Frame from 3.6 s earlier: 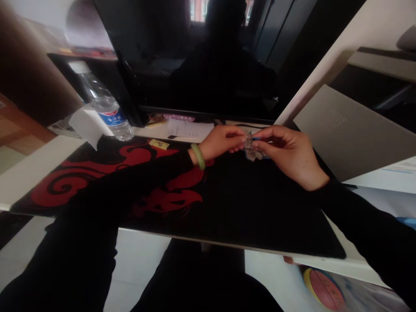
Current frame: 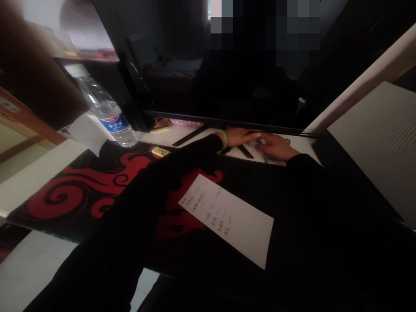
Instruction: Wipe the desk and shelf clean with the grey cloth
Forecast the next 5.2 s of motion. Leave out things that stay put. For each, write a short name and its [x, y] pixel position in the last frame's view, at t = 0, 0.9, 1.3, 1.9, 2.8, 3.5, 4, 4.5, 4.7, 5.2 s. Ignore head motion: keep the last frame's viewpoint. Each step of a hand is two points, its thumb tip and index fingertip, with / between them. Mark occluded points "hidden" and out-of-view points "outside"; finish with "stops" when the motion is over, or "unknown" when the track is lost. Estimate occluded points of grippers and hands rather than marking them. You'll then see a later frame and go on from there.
grey cloth: [263, 143] [256, 149] [246, 151] [238, 145] [242, 141] hidden hidden [218, 143] [208, 136] [204, 137]
white handwritten paper sheet: [231, 217] [231, 217] [231, 217] [231, 217] [231, 217] [231, 217] [231, 217] [231, 217] [225, 218] [215, 210]
black cable with adapter: hidden [229, 144] [229, 144] [227, 134] [227, 130] [244, 131] [252, 139] [252, 145] stops
left hand: [259, 133]/[259, 133] [226, 178]/[229, 157] [234, 158]/[234, 151] [213, 136]/[226, 136] [219, 131]/[223, 126] [238, 135]/[237, 134] [270, 151]/[273, 153] [228, 199]/[236, 175] [201, 222]/[213, 187] [200, 215]/[210, 191]
right hand: [256, 145]/[250, 140] [255, 152]/[248, 149] [247, 162]/[239, 153] [241, 157]/[228, 151] [216, 150]/[218, 138] unknown

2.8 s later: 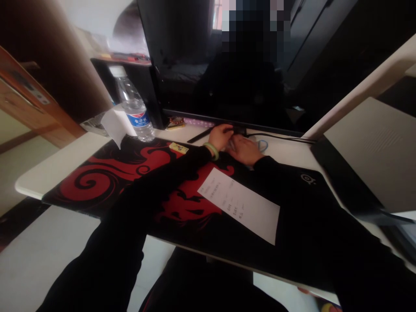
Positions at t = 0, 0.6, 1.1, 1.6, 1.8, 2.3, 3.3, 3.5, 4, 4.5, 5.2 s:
grey cloth: [250, 141] hidden hidden [228, 143] [219, 136] [215, 136] [228, 135] [235, 132] [240, 134] [232, 133] [232, 132]
white handwritten paper sheet: [242, 204] [242, 204] [242, 204] [242, 204] [238, 205] [227, 200] stops
black cable with adapter: [237, 131] [254, 132] [259, 140] [261, 145] stops
left hand: [229, 131]/[234, 127] [248, 135]/[247, 134] [275, 151]/[277, 153] [243, 188]/[249, 168] [218, 207]/[227, 179] [216, 202]/[224, 183] [214, 186]/[215, 165] stops

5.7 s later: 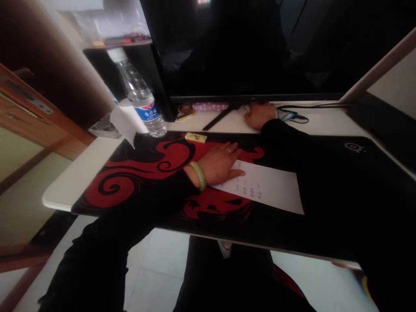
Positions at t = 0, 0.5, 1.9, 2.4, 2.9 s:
grey cloth: [246, 109] [223, 120] [235, 136] [248, 125] [256, 117]
white handwritten paper sheet: [261, 185] [250, 187] [247, 187] [266, 199] [259, 203]
left hand: [243, 172]/[240, 150] [241, 169]/[240, 152] [209, 105]/[207, 115] [240, 187]/[250, 161] [246, 166]/[247, 150]
right hand: [243, 112]/[250, 107] [229, 123]/[228, 116] [245, 117]/[239, 125] unknown

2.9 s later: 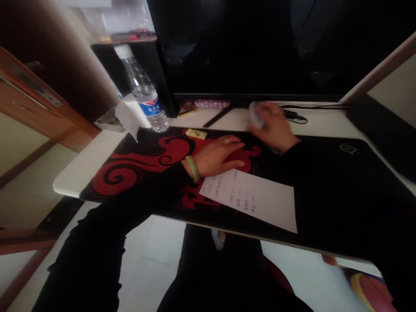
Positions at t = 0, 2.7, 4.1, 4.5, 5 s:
grey cloth: [256, 116] [255, 127] [246, 121] [241, 126] [246, 123]
left hand: [243, 163]/[245, 148] [243, 158]/[234, 142] [242, 158]/[233, 141] [234, 144]/[230, 132] [210, 112]/[207, 103]
right hand: [255, 111]/[255, 102] [242, 112]/[255, 105] [237, 122]/[240, 108] [237, 122]/[229, 116] [237, 118]/[233, 109]

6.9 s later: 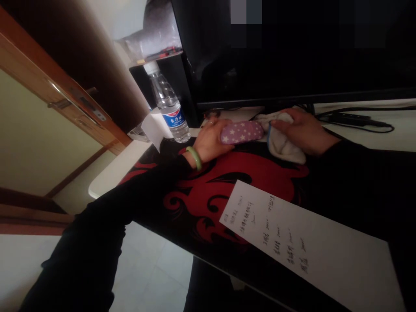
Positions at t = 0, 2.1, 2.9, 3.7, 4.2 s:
grey cloth: hidden hidden [263, 123] [271, 141] [272, 141]
pink star-patterned case: [241, 132] [235, 119] [270, 134] outside outside
left hand: [228, 147]/[229, 122] [234, 134]/[220, 121] [258, 153]/[251, 132] [248, 137]/[260, 120] [249, 135]/[250, 133]

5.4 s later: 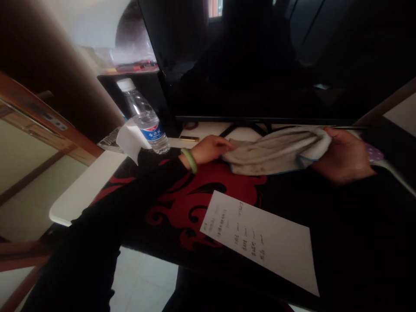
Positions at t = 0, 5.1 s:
grey cloth: [276, 150] [249, 139]
left hand: [226, 148]/[232, 148] [261, 133]/[268, 131]
right hand: [318, 126]/[294, 130] [275, 122]/[272, 119]

